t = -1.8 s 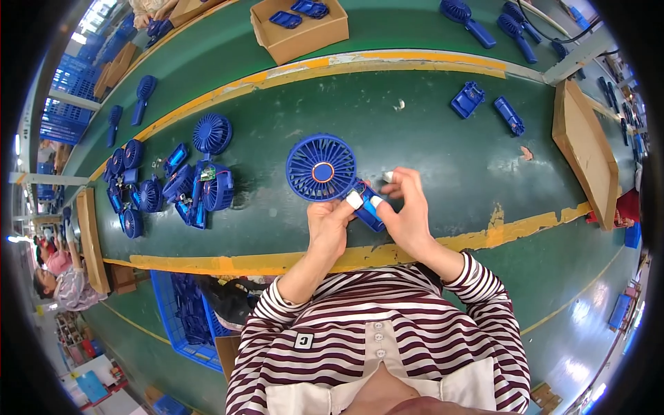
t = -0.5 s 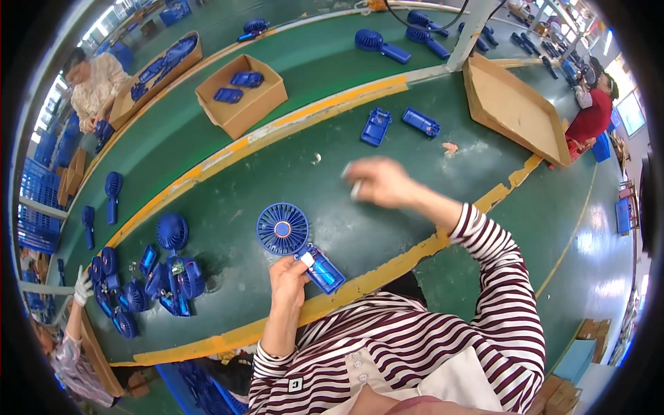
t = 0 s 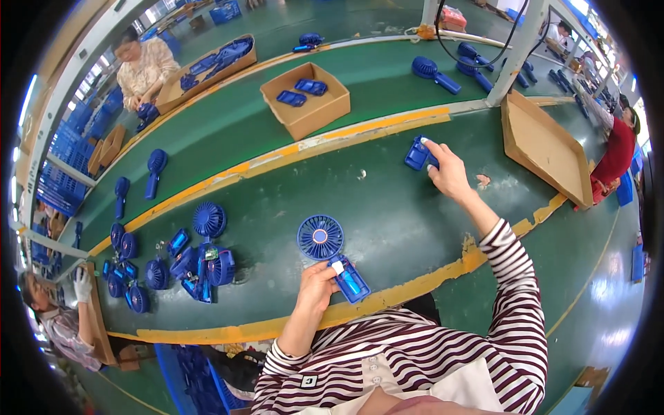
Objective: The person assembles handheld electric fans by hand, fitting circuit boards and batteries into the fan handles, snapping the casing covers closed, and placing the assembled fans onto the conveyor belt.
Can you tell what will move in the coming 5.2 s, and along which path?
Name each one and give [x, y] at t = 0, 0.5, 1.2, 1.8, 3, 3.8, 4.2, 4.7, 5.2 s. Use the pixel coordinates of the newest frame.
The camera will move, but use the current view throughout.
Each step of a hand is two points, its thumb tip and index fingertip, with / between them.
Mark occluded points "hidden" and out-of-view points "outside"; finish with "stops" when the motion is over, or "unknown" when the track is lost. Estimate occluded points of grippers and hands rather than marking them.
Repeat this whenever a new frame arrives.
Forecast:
blue handheld fan: [332, 255] [314, 244] [303, 238] [306, 233] [324, 254] [316, 247] [297, 240] [322, 261] [328, 259]
blue handle cover: [430, 156] [365, 227] [365, 227] [365, 227] [365, 227] [365, 227] [365, 227] [363, 229] [367, 237]
bunch of blue handle covers: [302, 92] [302, 92] [309, 91] [427, 220] [426, 214] stops
small open cardboard box: [305, 100] [305, 100] [305, 100] [305, 100] [203, 220] hidden hidden hidden hidden
left hand: [338, 264]/[345, 262] [321, 253]/[328, 251] [315, 256]/[322, 252] [314, 246]/[320, 245] [338, 263]/[343, 256] [331, 261]/[339, 257] [306, 253]/[319, 243] [328, 268]/[335, 265] [338, 268]/[344, 266]
right hand: [434, 169]/[428, 145] [351, 159]/[355, 146] [316, 102]/[320, 92] [436, 224]/[427, 220] [283, 223]/[263, 219] [188, 225]/[164, 213] [396, 220]/[388, 194] [385, 236]/[372, 214] [385, 257]/[378, 229]

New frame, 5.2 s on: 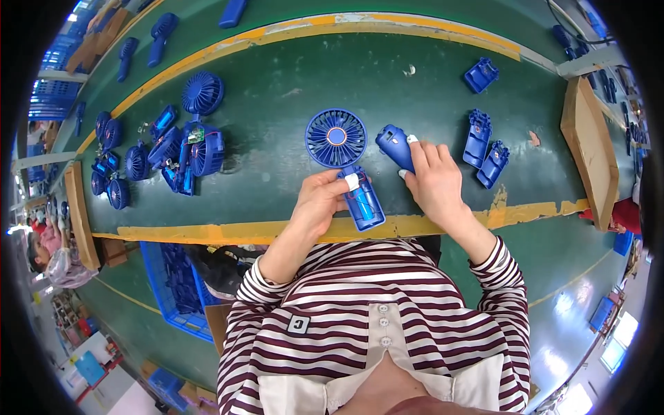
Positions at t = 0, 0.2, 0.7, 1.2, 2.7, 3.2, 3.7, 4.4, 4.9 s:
blue handheld fan: [345, 164] [351, 162] [361, 160] [368, 158] [350, 156] [402, 16] outside stops
blue handle cover: [398, 148] [405, 157] [369, 203] [374, 191] [370, 191] [423, 35] [466, 7] stops
round blue fan head: [207, 150] [207, 150] [207, 150] [207, 150] [207, 150] [207, 150] [207, 150] [208, 172] [342, 156]
blue handle shell with battery and wired circuit board: [185, 151] [185, 151] [185, 151] [185, 151] [185, 151] [185, 151] [185, 151] [185, 151] [280, 147]
left hand: [353, 176]/[359, 174] [355, 175]/[362, 173] [338, 160]/[361, 164] [343, 157]/[366, 162] [365, 183]/[369, 162] [340, 172]/[342, 146] [323, 199]/[333, 188] [176, 144]/[161, 136] [183, 152]/[154, 143]
right hand: [410, 177]/[413, 142] [409, 179]/[418, 144] [371, 232]/[377, 189] [368, 212]/[378, 175] [366, 198]/[368, 186] [418, 37]/[426, 24] [372, 3]/outside [230, 173]/[203, 170] [375, 159]/[351, 149]

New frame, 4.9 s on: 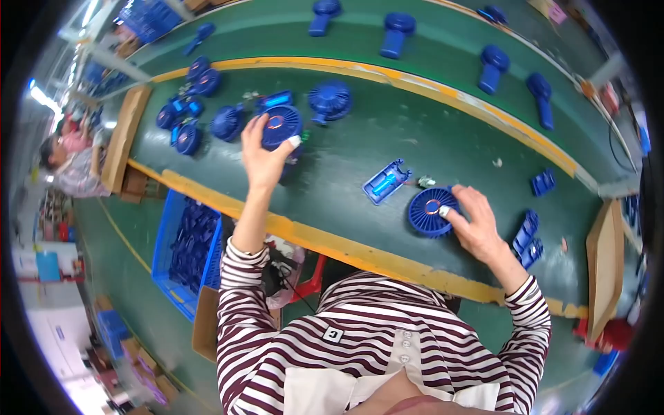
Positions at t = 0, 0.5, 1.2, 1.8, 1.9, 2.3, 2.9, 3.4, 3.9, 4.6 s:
round blue fan head: [432, 211] [474, 221] [500, 227] [465, 221] [468, 222] [454, 201] [457, 210] [451, 200] stops
blue handle shell with battery and wired circuit board: [387, 182] [429, 196] [408, 219] [425, 255] [426, 254] [421, 249] [419, 260] [423, 252] [436, 252] [440, 255]
left hand: [291, 139]/[267, 116] [413, 189]/[406, 151] [408, 222]/[419, 209] [440, 254]/[441, 243] [444, 250]/[443, 243] [436, 228]/[436, 234] [438, 235]/[439, 245] [433, 223]/[442, 228] [437, 220]/[442, 226] [437, 219]/[444, 226]
right hand: [457, 222]/[447, 208] [487, 238]/[517, 222] [504, 232]/[519, 202] [461, 201]/[453, 194] [463, 203]/[456, 195] [478, 198]/[477, 181] [445, 240]/[447, 231] [449, 250]/[451, 244] [451, 248]/[454, 240] [463, 241]/[463, 233]

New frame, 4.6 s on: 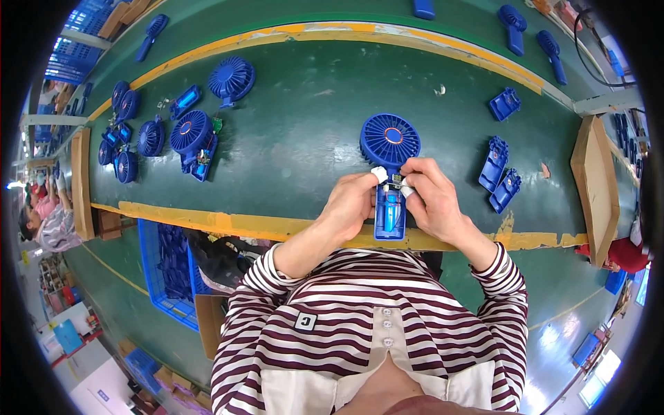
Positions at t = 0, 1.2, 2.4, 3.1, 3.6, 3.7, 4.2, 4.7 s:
blue handle cover: hidden hidden hidden [501, 156] [406, 178] [407, 178] [392, 196] [389, 193]
round blue fan head: [390, 140] [389, 143] [385, 130] [389, 138] [377, 139] stops
blue handle shell with battery and wired circuit board: [390, 212] [387, 211] [395, 196] [397, 203] [393, 207] [393, 207] [389, 199] [386, 197]
left hand: [377, 172]/[388, 177] [386, 188]/[392, 187] [381, 175]/[383, 167] [384, 179]/[391, 175] [386, 181]/[393, 175] [387, 180]/[395, 174] [371, 163]/[391, 169] [372, 162]/[391, 169]
right hand: [413, 191]/[410, 182] [401, 204]/[398, 188] [412, 205]/[412, 170] [492, 178]/[502, 153] [407, 201]/[419, 167] [411, 198]/[425, 163] [393, 217]/[412, 181] [389, 214]/[407, 180]

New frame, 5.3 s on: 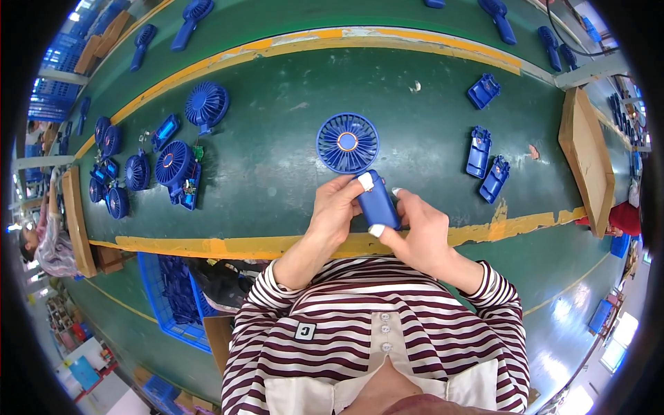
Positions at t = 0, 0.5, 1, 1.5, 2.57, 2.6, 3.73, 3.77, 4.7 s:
blue handle cover: [378, 202] [391, 210] [386, 186] outside [525, 42] stops
round blue fan head: [348, 143] [354, 150] [347, 126] outside [507, 16] stops
blue handle shell with battery and wired circuit board: [378, 206] [391, 213] [387, 190] outside [525, 42] stops
round blue fan head: [206, 105] [206, 105] [206, 105] [206, 105] [362, 146] [373, 150] [433, 155] [432, 162] [374, 161]
blue handle shell with battery and wired circuit board: [191, 189] [191, 189] [191, 189] [191, 189] [191, 189] [191, 189] [350, 222] [349, 222] [356, 226]
left hand: [366, 178]/[372, 175] [369, 188]/[377, 181] [379, 180]/[381, 158] [266, 191]/[262, 177] [245, 164]/[228, 134] [260, 162]/[244, 128] [358, 200]/[365, 202] [356, 197]/[363, 203] [368, 201]/[372, 200]
right hand: [378, 228]/[398, 195] [371, 218]/[373, 208] [373, 192]/[375, 180] [430, 3]/outside [362, 172]/[364, 118] [372, 177]/[376, 122] [448, 136]/[427, 124] [451, 138]/[422, 125] [389, 130]/[378, 116]

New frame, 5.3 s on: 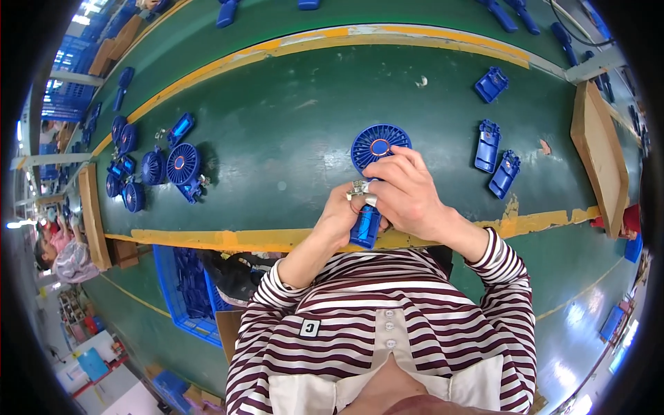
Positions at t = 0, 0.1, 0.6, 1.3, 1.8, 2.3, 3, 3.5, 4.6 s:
round blue fan head: [381, 150] [381, 152] [375, 144] [378, 142] [372, 144] [371, 145] [378, 141] [377, 139] [366, 139]
blue handle shell with battery and wired circuit board: [366, 222] [368, 223] [368, 213] [385, 212] [381, 214] [380, 213] [383, 208] stops
left hand: [376, 190]/[380, 194] [376, 191]/[380, 193] [362, 176]/[378, 178] [363, 176]/[373, 188] [369, 177]/[380, 184] [371, 179]/[385, 182] [382, 185]/[388, 187] [377, 179]/[387, 179] [374, 186]/[378, 180]
right hand: [379, 198]/[377, 188] [380, 195]/[377, 187] [389, 207]/[390, 201] [404, 193]/[399, 183] [405, 193]/[398, 183] [404, 202]/[396, 185] [397, 199]/[398, 189] [397, 194]/[398, 187] [401, 214]/[390, 197]

